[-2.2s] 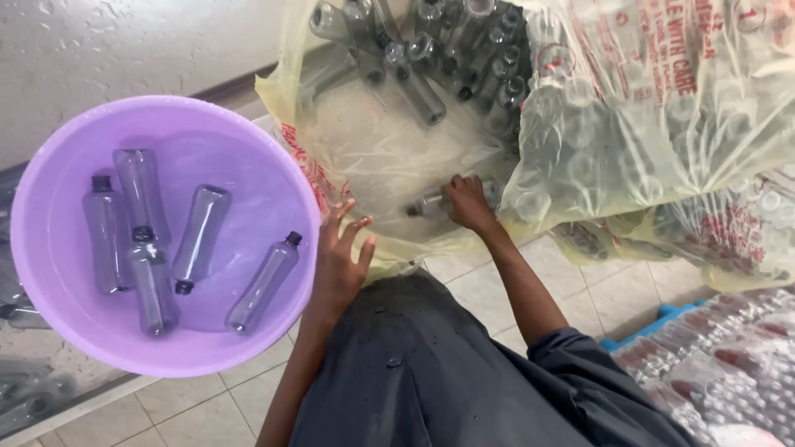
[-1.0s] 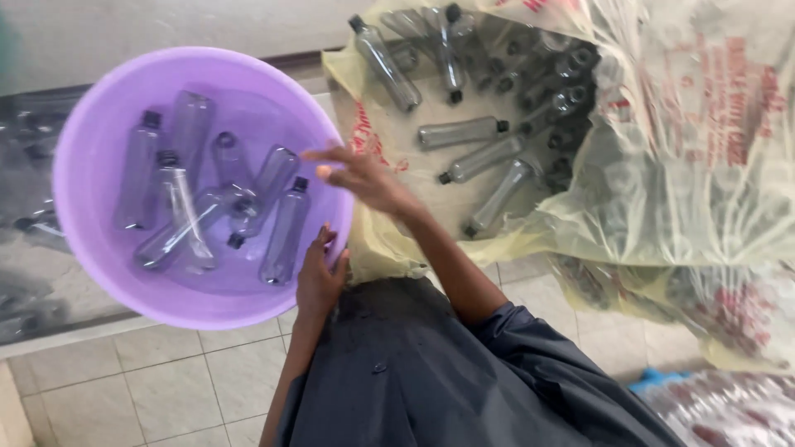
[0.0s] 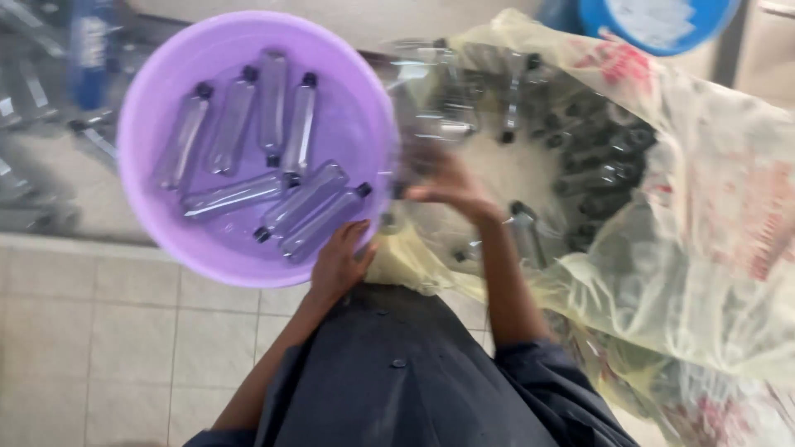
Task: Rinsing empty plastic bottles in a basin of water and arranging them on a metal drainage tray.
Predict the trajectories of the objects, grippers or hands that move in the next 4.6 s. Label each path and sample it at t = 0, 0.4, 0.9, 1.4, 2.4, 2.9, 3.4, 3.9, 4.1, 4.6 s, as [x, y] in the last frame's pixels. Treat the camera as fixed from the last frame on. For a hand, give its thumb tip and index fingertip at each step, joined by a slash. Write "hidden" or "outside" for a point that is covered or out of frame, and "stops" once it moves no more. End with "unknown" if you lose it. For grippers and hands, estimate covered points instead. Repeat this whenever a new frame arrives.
clear plastic bottle with black neck: [429, 127] [326, 135] [326, 135] [326, 135] hidden hidden hidden hidden hidden hidden
clear plastic bottle with black neck: [407, 174] [237, 184] [237, 184] [237, 184] [237, 184] [237, 184] [237, 184] [237, 184] [237, 184] hidden
clear plastic bottle with black neck: [513, 99] [513, 99] [509, 104] [424, 127] [367, 152] [367, 152] [367, 152] [367, 152] [367, 152] hidden
clear plastic bottle with black neck: hidden [521, 185] [521, 185] [521, 185] [521, 185] [464, 146] [312, 102] [306, 110] stops
clear plastic bottle with black neck: [557, 242] [557, 242] [557, 242] [557, 242] [515, 226] [507, 150] [274, 168] [253, 166] stops
clear plastic bottle with black neck: [458, 87] [458, 87] [458, 87] [458, 87] [458, 87] [458, 87] [458, 87] [465, 71] [454, 76] [364, 108]
clear plastic bottle with black neck: hidden hidden hidden [492, 70] [492, 70] [492, 70] [492, 70] [491, 65] [479, 59] [332, 129]
right hand: [409, 194]/[412, 140] [455, 99]/[462, 88] [500, 96]/[520, 93] [409, 144]/[413, 109] [517, 218]/[523, 204] [458, 144]/[494, 142] [321, 129]/[327, 95] [465, 98]/[493, 73] [465, 107]/[472, 74] [354, 192]/[352, 121]

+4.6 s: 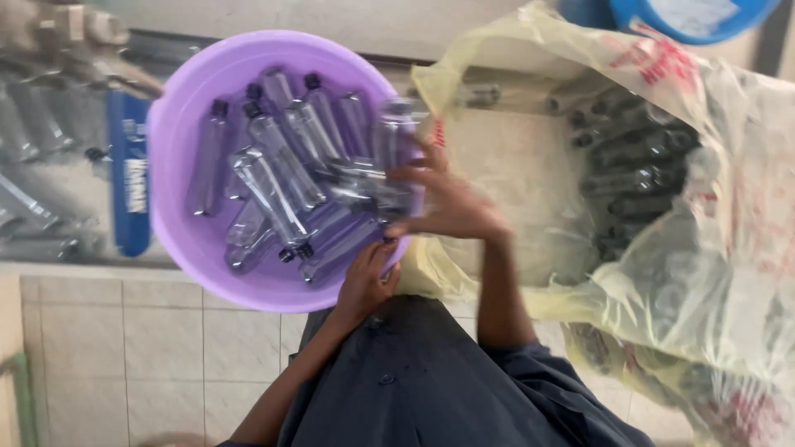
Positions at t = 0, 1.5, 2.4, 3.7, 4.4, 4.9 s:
clear plastic bottle with black neck: hidden [638, 91] [183, 222] [86, 244] stops
clear plastic bottle with black neck: hidden hidden [264, 267] [202, 311] [275, 257] [280, 248]
clear plastic bottle with black neck: hidden hidden hidden [347, 304] [320, 254] [329, 232]
left hand: [399, 266]/[396, 245] [399, 264]/[398, 241] [312, 335]/[332, 306] [222, 299]/[251, 260] [296, 262]/[288, 222] [308, 238]/[297, 211]
right hand: [384, 240]/[377, 163] [582, 112]/[624, 101] [298, 227]/[261, 234] [330, 293]/[331, 259] [312, 227]/[332, 228] [316, 207]/[356, 208]

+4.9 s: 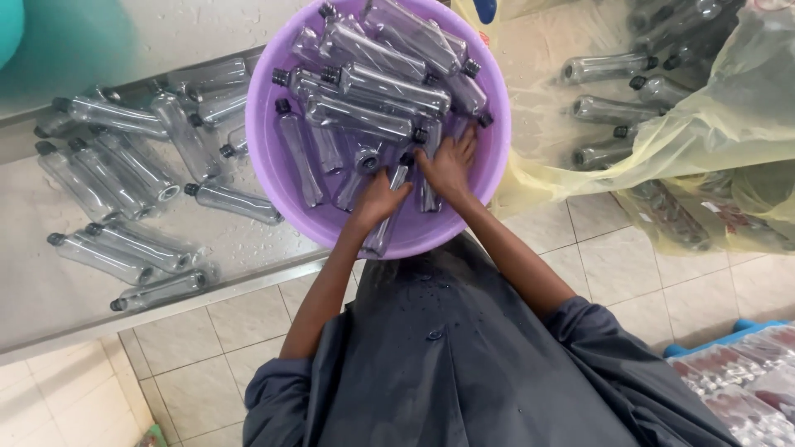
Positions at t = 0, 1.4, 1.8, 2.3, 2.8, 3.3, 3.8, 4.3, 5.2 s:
left hand: [415, 184]/[390, 171] [391, 156]/[377, 147] [384, 153]/[370, 146] [377, 146]/[372, 131] [380, 155]/[381, 133] [369, 144]/[358, 135] [373, 153]/[362, 136] [380, 149]/[364, 129] [382, 150]/[368, 127]
right hand: [412, 153]/[445, 143] [381, 155]/[404, 126] [378, 156]/[397, 131] [378, 153]/[392, 133] [380, 148]/[388, 133] [385, 145]/[387, 134] [385, 147]/[390, 132] [377, 144]/[387, 131] [375, 143]/[387, 131]

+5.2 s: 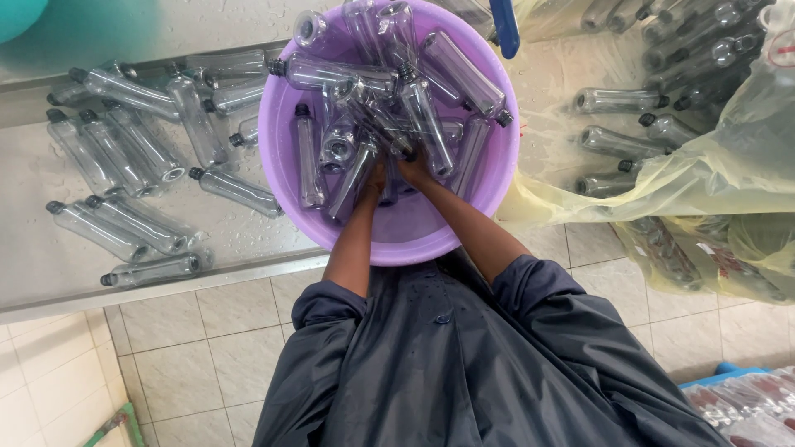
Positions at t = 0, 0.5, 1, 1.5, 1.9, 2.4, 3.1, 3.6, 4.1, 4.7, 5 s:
clear plastic bottle with black neck: hidden hidden [380, 196] [387, 245] [378, 258] [396, 267] [392, 275] [379, 275] [384, 269] [366, 262] [358, 269]
clear plastic bottle with black neck: hidden hidden [410, 204] [438, 241] [461, 269] [459, 287] [435, 301] [431, 300] [428, 298] [385, 308] [353, 321]
left hand: [389, 152]/[378, 128] [395, 160]/[391, 140] [393, 166]/[373, 173] [382, 204]/[371, 188] [371, 185]/[398, 190] [375, 207]/[413, 217] [359, 217]/[398, 230] [348, 218]/[393, 235] [357, 211]/[396, 228] [334, 222]/[389, 226] [319, 226]/[373, 227]
right hand: [382, 145]/[396, 134] [390, 152]/[399, 135] [394, 176]/[402, 171] [431, 202]/[433, 173] [445, 174]/[429, 167] [448, 198]/[432, 205] [434, 203]/[416, 214] [433, 209]/[412, 223] [439, 218]/[413, 222] [432, 214]/[386, 226] [418, 217]/[368, 230]

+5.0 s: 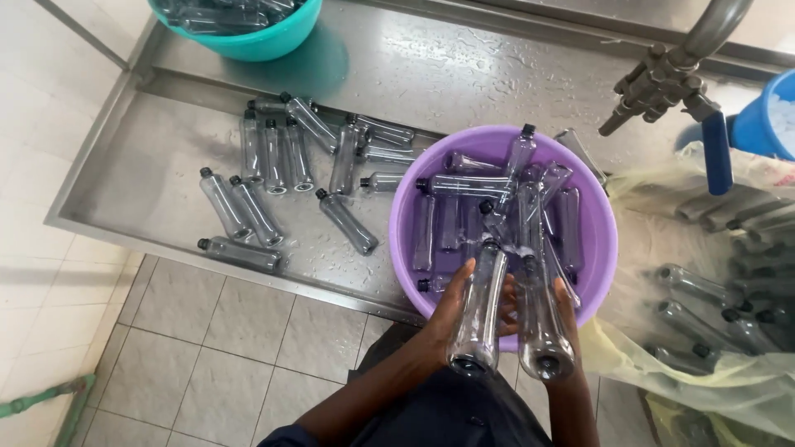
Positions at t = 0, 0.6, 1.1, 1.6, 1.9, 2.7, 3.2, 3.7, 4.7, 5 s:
clear plastic bottle with black neck: [479, 310] [449, 280] [329, 166] [339, 172] stops
clear plastic bottle with black neck: [542, 320] [502, 288] [335, 128] [351, 115] [351, 115] hidden hidden hidden hidden hidden
clear plastic bottle with black neck: hidden [532, 230] [532, 230] [532, 230] [532, 225] [507, 277] [461, 311] [462, 273] [457, 268] [458, 265]
clear plastic bottle with black neck: hidden [562, 274] [562, 274] [558, 265] [595, 281] [630, 270] [546, 308] [498, 262] [481, 273] [482, 269]
left hand: [472, 259]/[511, 279] [444, 237]/[491, 250] [330, 135]/[323, 145] [442, 188]/[447, 171] [519, 252]/[560, 249] [531, 299]/[520, 248] [499, 314]/[476, 299] [479, 249]/[466, 253] [476, 243]/[478, 238] [473, 241]/[480, 234]
right hand: [561, 284]/[508, 279] [555, 283]/[544, 286] [548, 315]/[586, 311] [544, 299]/[577, 271] [583, 312]/[606, 297] [591, 301]/[588, 262] [522, 319]/[535, 291] [488, 260]/[513, 246] [477, 252]/[481, 259] [480, 251]/[484, 251]

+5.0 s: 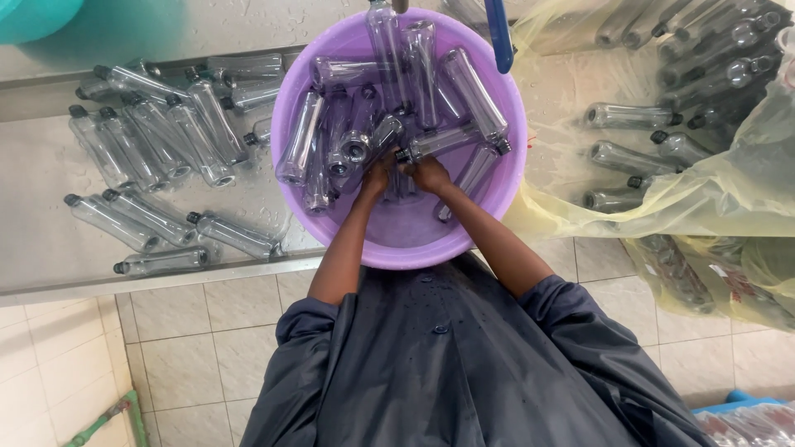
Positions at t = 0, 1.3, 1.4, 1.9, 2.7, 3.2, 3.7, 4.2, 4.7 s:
clear plastic bottle with black neck: [390, 183] [391, 181] [390, 180] [390, 182] [390, 183] [385, 185] [384, 182] [393, 176] [408, 167]
clear plastic bottle with black neck: [407, 183] [409, 182] [409, 181] [412, 181] [414, 184] [408, 186] [413, 183] [431, 168] [452, 179]
left hand: [393, 154]/[400, 142] [397, 148]/[401, 143] [397, 146]/[401, 142] [402, 145]/[398, 137] [397, 149]/[395, 149] [390, 152]/[391, 150] [399, 150]/[390, 142] [414, 183]/[379, 139] [423, 172]/[395, 114]
right hand: [398, 165]/[405, 162] [398, 164]/[409, 165] [400, 164]/[407, 166] [402, 160]/[408, 159] [398, 165]/[408, 161] [395, 169]/[403, 165] [392, 171]/[405, 162] [413, 188]/[441, 135] [428, 192]/[491, 119]

